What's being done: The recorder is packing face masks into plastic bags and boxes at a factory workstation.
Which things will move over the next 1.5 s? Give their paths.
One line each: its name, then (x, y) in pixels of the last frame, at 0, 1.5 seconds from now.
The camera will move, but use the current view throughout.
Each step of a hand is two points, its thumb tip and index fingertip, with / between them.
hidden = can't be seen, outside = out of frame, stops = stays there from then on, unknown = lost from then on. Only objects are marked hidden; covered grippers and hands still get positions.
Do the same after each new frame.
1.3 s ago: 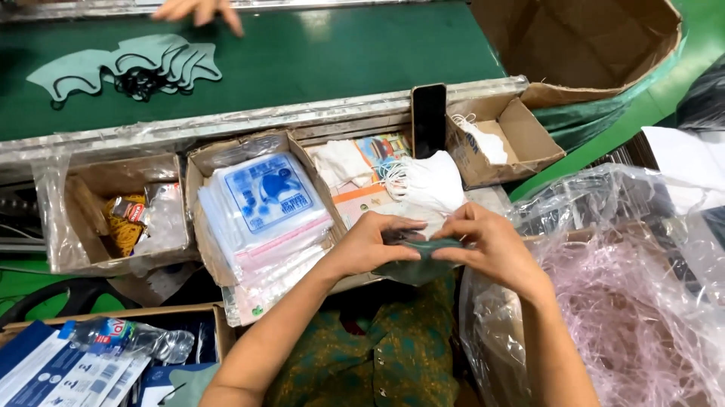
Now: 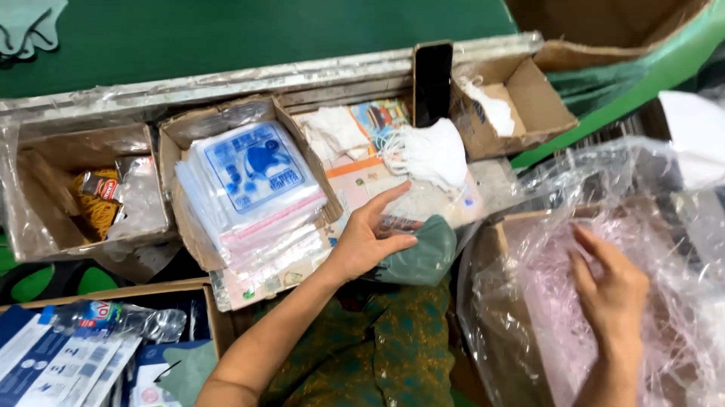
clear water bottle with blue label: (119, 320) (152, 329)
blue bottle cap: (46, 317) (103, 314)
left hand: (412, 241)/(410, 186) (178, 301)/(145, 315)
right hand: (562, 262)/(575, 231) (506, 155)/(500, 138)

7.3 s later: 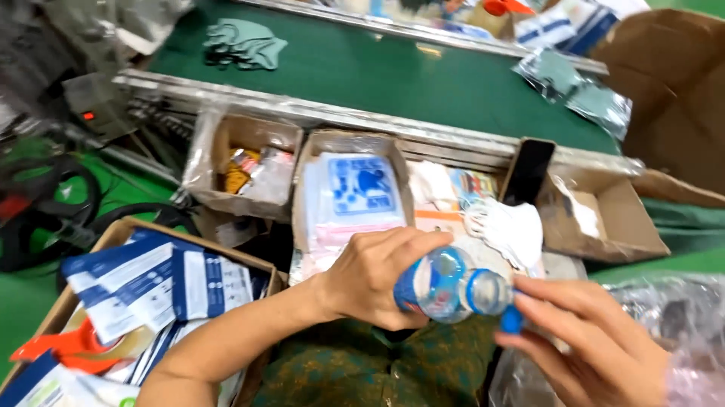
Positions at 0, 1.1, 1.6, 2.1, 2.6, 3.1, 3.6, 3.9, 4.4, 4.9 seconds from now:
clear water bottle with blue label: (439, 285) hidden hidden hidden (186, 244) (201, 269) (214, 213) stops
blue bottle cap: (511, 320) hidden hidden hidden (131, 221) (160, 257) (150, 241) stops
stack of green masks with black loops: (241, 44) (241, 44) (241, 44) (241, 44) (241, 44) (241, 44) (241, 44) (323, 12) (475, 133) (563, 220)
right hand: (502, 334)/(527, 294) (479, 389)/(453, 346) (459, 321)/(468, 317) (431, 291)/(432, 284) (499, 300)/(495, 323) (502, 301)/(495, 320) (495, 310)/(488, 310) (492, 312)/(486, 314) (472, 174)/(499, 123) (556, 247)/(568, 227)

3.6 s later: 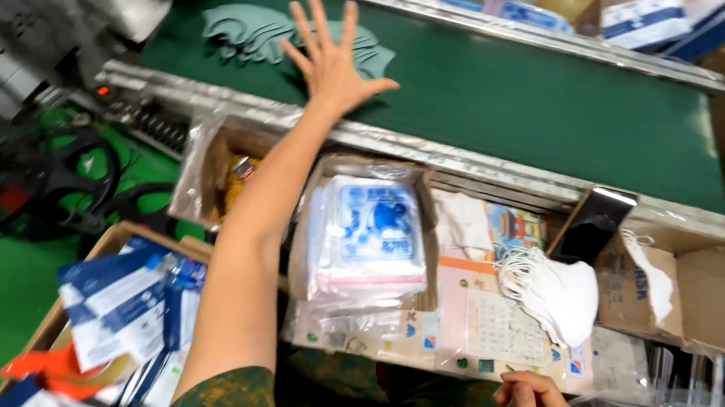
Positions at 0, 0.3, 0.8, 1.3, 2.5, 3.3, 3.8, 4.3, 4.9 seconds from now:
stack of green masks with black loops: (357, 51) (350, 23) (495, 253) (612, 354) (445, 309) (449, 336) (452, 403) (508, 358) (472, 325)
clear self-seal plastic bag: hidden hidden hidden hidden hidden hidden hidden (364, 221) (404, 252)
left hand: (391, 89)/(347, 6) (367, 61)/(344, 12) (459, 252)/(473, 231) (463, 304)/(468, 267) unknown
right hand: (521, 379)/(512, 374) (517, 384)/(509, 382) (533, 266)/(590, 205) (625, 369)/(650, 346) (435, 348)/(458, 323) (435, 348)/(464, 316) (443, 389)/(489, 333) (485, 363)/(495, 358) (457, 335)/(473, 325)

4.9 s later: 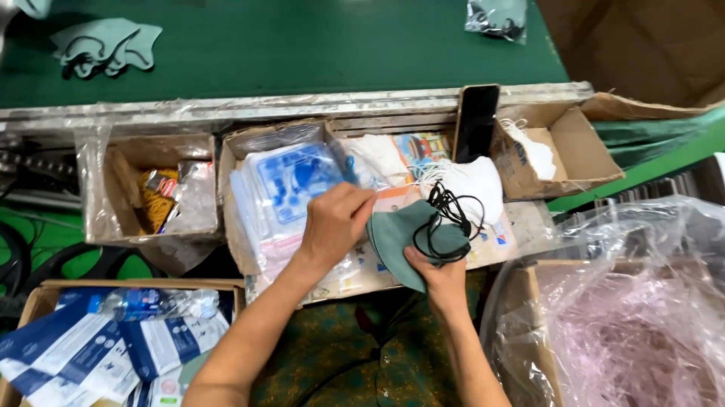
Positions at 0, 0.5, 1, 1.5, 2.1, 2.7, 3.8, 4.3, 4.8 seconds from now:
stack of green masks with black loops: (417, 240) (445, 245) (453, 252) (448, 267) (451, 279) (459, 280) (451, 281) (552, 76) hidden
clear self-seal plastic bag: (338, 198) (440, 253) (450, 259) (447, 269) (454, 270) (458, 274) (449, 277) (551, 74) hidden
stack of green masks with black loops: (104, 47) (104, 47) (104, 47) (104, 47) (104, 47) (104, 47) (104, 47) (104, 47) (266, 8)
left hand: (371, 198)/(370, 194) (428, 249)/(439, 212) (443, 272)/(463, 223) (441, 273)/(454, 244) (449, 254)/(462, 213) (458, 264)/(466, 207) (405, 215)/(408, 227) (336, 64)/(302, 4) (281, 38)/(271, 13)
right hand: (408, 253)/(419, 241) (494, 252)/(477, 215) (470, 277)/(477, 256) (475, 281)/(477, 264) (512, 247)/(515, 236) (695, 291)/(696, 300) (537, 263)/(526, 270) (573, 125)/(592, 114) (507, 175)/(514, 154)

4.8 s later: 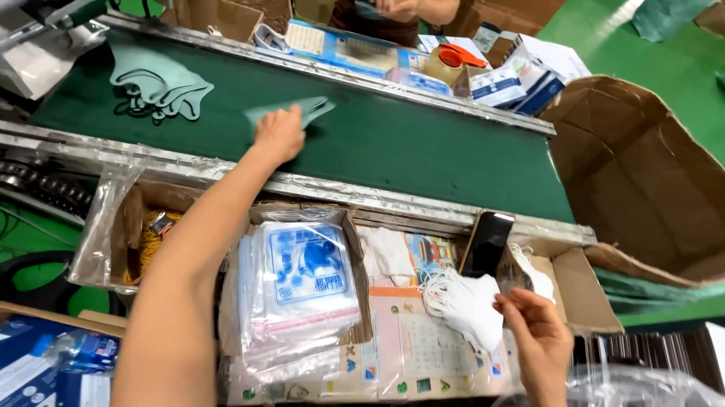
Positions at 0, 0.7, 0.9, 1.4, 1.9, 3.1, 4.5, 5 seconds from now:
stack of green masks with black loops: (290, 114) outside outside outside outside outside outside outside
clear self-seal plastic bag: hidden hidden hidden hidden hidden (336, 320) (438, 383) (425, 403)
left hand: (299, 131)/(294, 107) (364, 343)/(374, 314) (402, 401)/(400, 332) (397, 404)/(392, 337) outside/(393, 393) (362, 315)/(363, 308) outside/(448, 386) (432, 399)/(450, 377)
right hand: (509, 308)/(517, 286) (512, 396)/(516, 355) (512, 372)/(528, 349) (411, 395)/(437, 355) (401, 390)/(428, 339) (395, 371)/(410, 337) (446, 404)/(452, 386) outside/(445, 395)

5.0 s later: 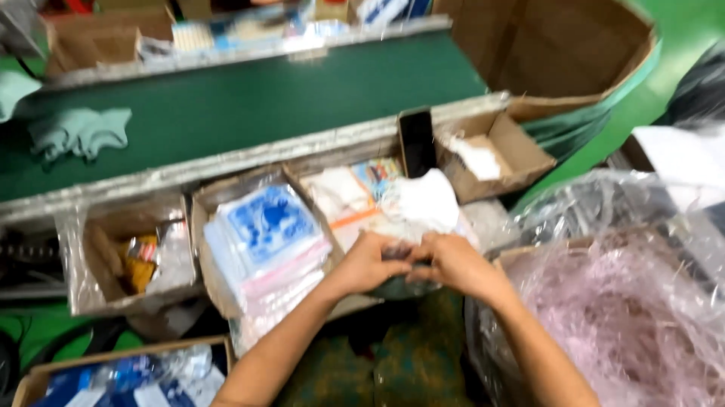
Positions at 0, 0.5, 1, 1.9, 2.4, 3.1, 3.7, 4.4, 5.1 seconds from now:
stack of green masks with black loops: (402, 274) (416, 303) (421, 285) (438, 322) (418, 199) hidden hidden hidden hidden
clear self-seal plastic bag: (402, 274) (414, 295) (418, 281) (438, 318) (416, 191) hidden hidden hidden hidden
stack of green masks with black loops: (82, 133) (82, 133) (82, 133) (82, 133) (82, 133) (82, 133) (82, 133) (360, 200) (432, 236)
left hand: (407, 269)/(417, 250) (421, 283)/(426, 237) (416, 272)/(422, 246) (387, 276)/(398, 276) (323, 201)/(314, 180) (271, 151)/(254, 133) (235, 147)/(183, 109) (346, 220)/(353, 196) (411, 312)/(392, 253)
right hand: (414, 280)/(415, 262) (431, 239)/(429, 229) (633, 316)/(636, 309) (503, 290)/(490, 286) (462, 187)/(477, 185) (453, 222)/(448, 219) (466, 249)/(455, 245) (412, 210)/(421, 147) (455, 250)/(464, 227)

